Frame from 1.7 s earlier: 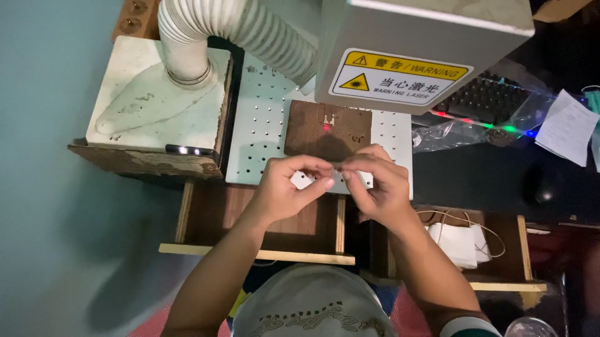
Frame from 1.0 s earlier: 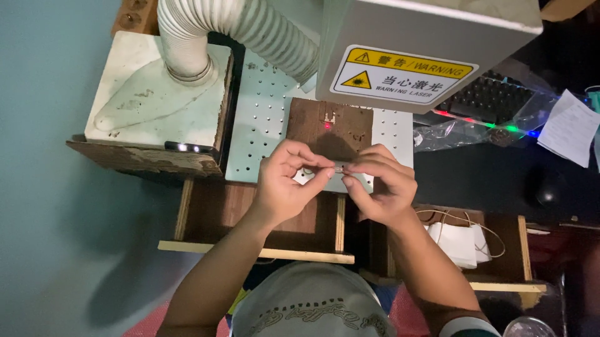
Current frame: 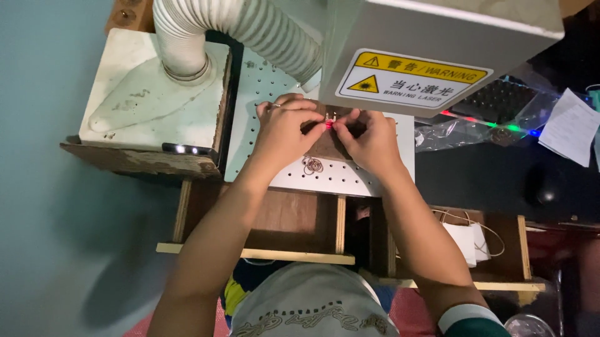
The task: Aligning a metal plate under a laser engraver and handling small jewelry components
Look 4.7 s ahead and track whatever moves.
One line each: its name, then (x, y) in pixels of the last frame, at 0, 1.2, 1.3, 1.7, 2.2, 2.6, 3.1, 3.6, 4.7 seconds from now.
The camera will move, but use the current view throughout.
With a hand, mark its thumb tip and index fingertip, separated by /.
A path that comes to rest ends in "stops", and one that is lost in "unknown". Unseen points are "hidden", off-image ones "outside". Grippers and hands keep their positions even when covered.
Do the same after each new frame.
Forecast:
left hand: (323, 126)/(322, 120) (300, 159)/(284, 114) (299, 161)/(285, 119) (297, 156)/(287, 122) (296, 156)/(286, 123) (297, 156)/(287, 122) (297, 157)/(286, 122) (297, 158)/(283, 116) (295, 157)/(299, 130)
right hand: (339, 127)/(350, 122) (350, 172)/(370, 131) (350, 170)/(366, 132) (353, 167)/(365, 131) (354, 167)/(365, 132) (353, 167)/(365, 133) (352, 167)/(365, 132) (354, 169)/(370, 130) (352, 94)/(354, 89)

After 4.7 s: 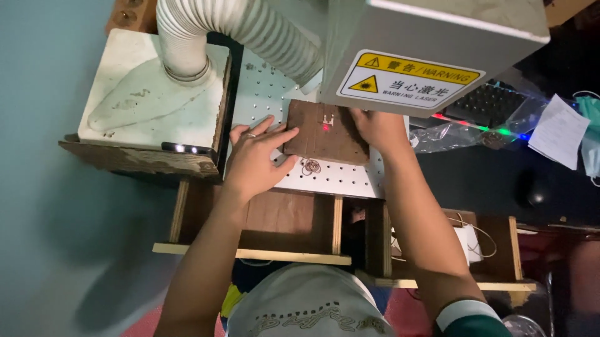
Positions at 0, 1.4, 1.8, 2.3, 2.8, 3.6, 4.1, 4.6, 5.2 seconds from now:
small metal ring: hidden (332, 166) (343, 154) (334, 129) (327, 126) stops
left hand: (294, 158)/(297, 131) (294, 157)/(295, 132) (295, 155)/(294, 133) (299, 145)/(294, 130) (321, 128)/(321, 125) (320, 127)/(321, 126) (306, 141)/(304, 121) (297, 157)/(285, 118) (297, 156)/(286, 118)
right hand: (350, 96)/(352, 92) (341, 171)/(338, 167) (348, 156)/(347, 149) (343, 129)/(340, 125) (335, 127)/(335, 122) (335, 127)/(332, 121) (354, 133)/(364, 118) (347, 165)/(363, 133) (348, 168)/(364, 135)

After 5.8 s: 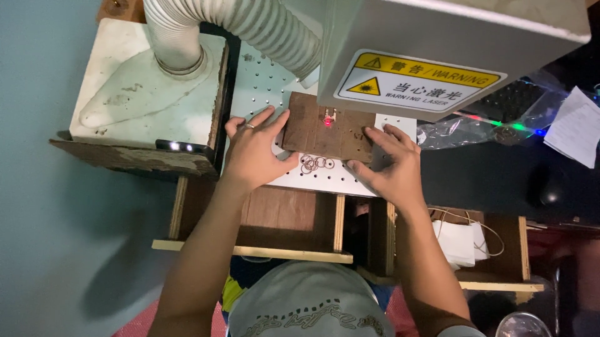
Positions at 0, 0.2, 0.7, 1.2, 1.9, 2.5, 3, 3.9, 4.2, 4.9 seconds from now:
small metal ring: (329, 163) (329, 163) (329, 163) (329, 163) (329, 163) (330, 164) (331, 165) (331, 166) (329, 164) (332, 120)
left hand: (296, 154)/(285, 113) (298, 154)/(285, 113) (297, 157)/(285, 113) (297, 157)/(284, 113) (298, 156)/(296, 120) (298, 157)/(296, 121) (298, 157)/(296, 123) (330, 172)/(327, 173) (330, 169)/(324, 159) (314, 127)/(315, 116)
right hand: (351, 166)/(367, 132) (351, 166)/(367, 132) (351, 168)/(369, 132) (364, 153)/(380, 126) (352, 102)/(352, 91) (334, 171)/(333, 169) (335, 171)/(337, 172) (332, 170)/(328, 162) (332, 169)/(326, 165) (341, 125)/(340, 121)

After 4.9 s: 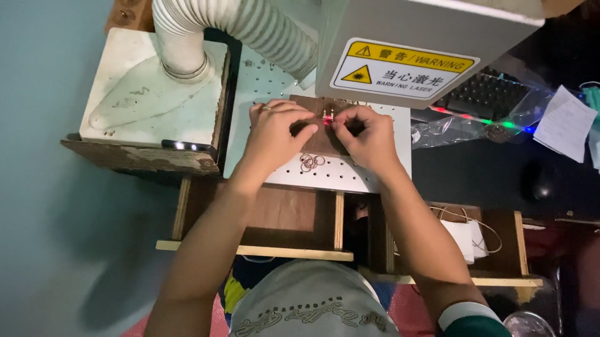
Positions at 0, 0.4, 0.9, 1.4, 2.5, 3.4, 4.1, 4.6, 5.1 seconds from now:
left hand: (312, 127)/(313, 116) (320, 122)/(319, 119) (316, 127)/(314, 111) (296, 154)/(285, 118) (295, 155)/(285, 119) (295, 156)/(284, 119) (294, 158)/(281, 117) (293, 157)/(283, 119) (290, 153)/(283, 135)
right hand: (337, 124)/(336, 120) (334, 123)/(337, 122) (339, 122)/(346, 116) (348, 164)/(359, 128) (349, 164)/(360, 128) (348, 165)/(361, 129) (357, 158)/(372, 120) (330, 127)/(328, 115) (347, 109)/(356, 123)

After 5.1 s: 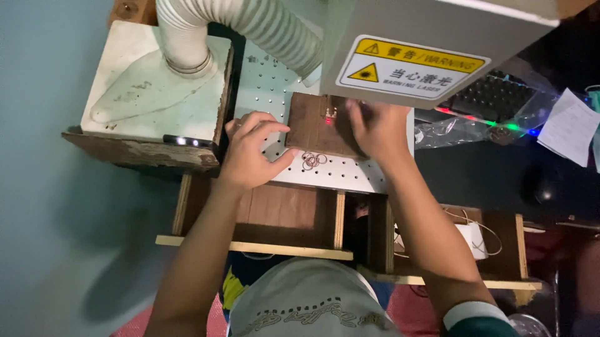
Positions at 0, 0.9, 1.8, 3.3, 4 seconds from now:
small metal ring: hidden (346, 153) (330, 119) stops
left hand: (293, 151)/(286, 132) (327, 160)/(327, 151) (320, 124)/(321, 118) (296, 153)/(287, 118) (295, 152)/(288, 119)
right hand: (352, 107)/(360, 122) (353, 152)/(351, 148) (340, 121)/(340, 116) (352, 160)/(364, 125) (351, 162)/(365, 125)

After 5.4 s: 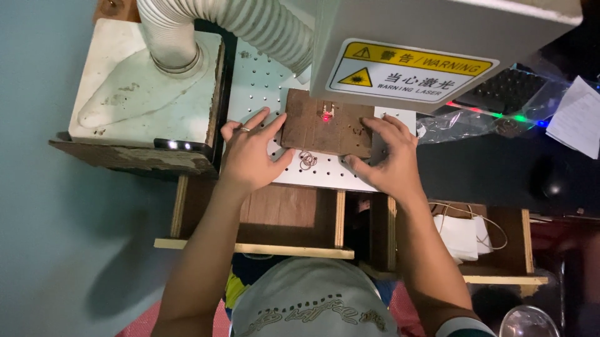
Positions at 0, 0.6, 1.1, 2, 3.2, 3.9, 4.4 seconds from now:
small metal ring: hidden hidden hidden hidden (333, 152) (329, 115) (328, 116)
left hand: (291, 150)/(283, 116) (293, 151)/(282, 117) (292, 153)/(283, 117) (294, 155)/(284, 117) (289, 147)/(288, 133) (316, 124)/(314, 116) (320, 117)/(319, 116)
right hand: (348, 162)/(363, 122) (348, 162)/(365, 121) (349, 161)/(367, 120) (353, 79)/(350, 80) (344, 150)/(339, 149) (337, 118)/(338, 117) (336, 118)/(336, 117)

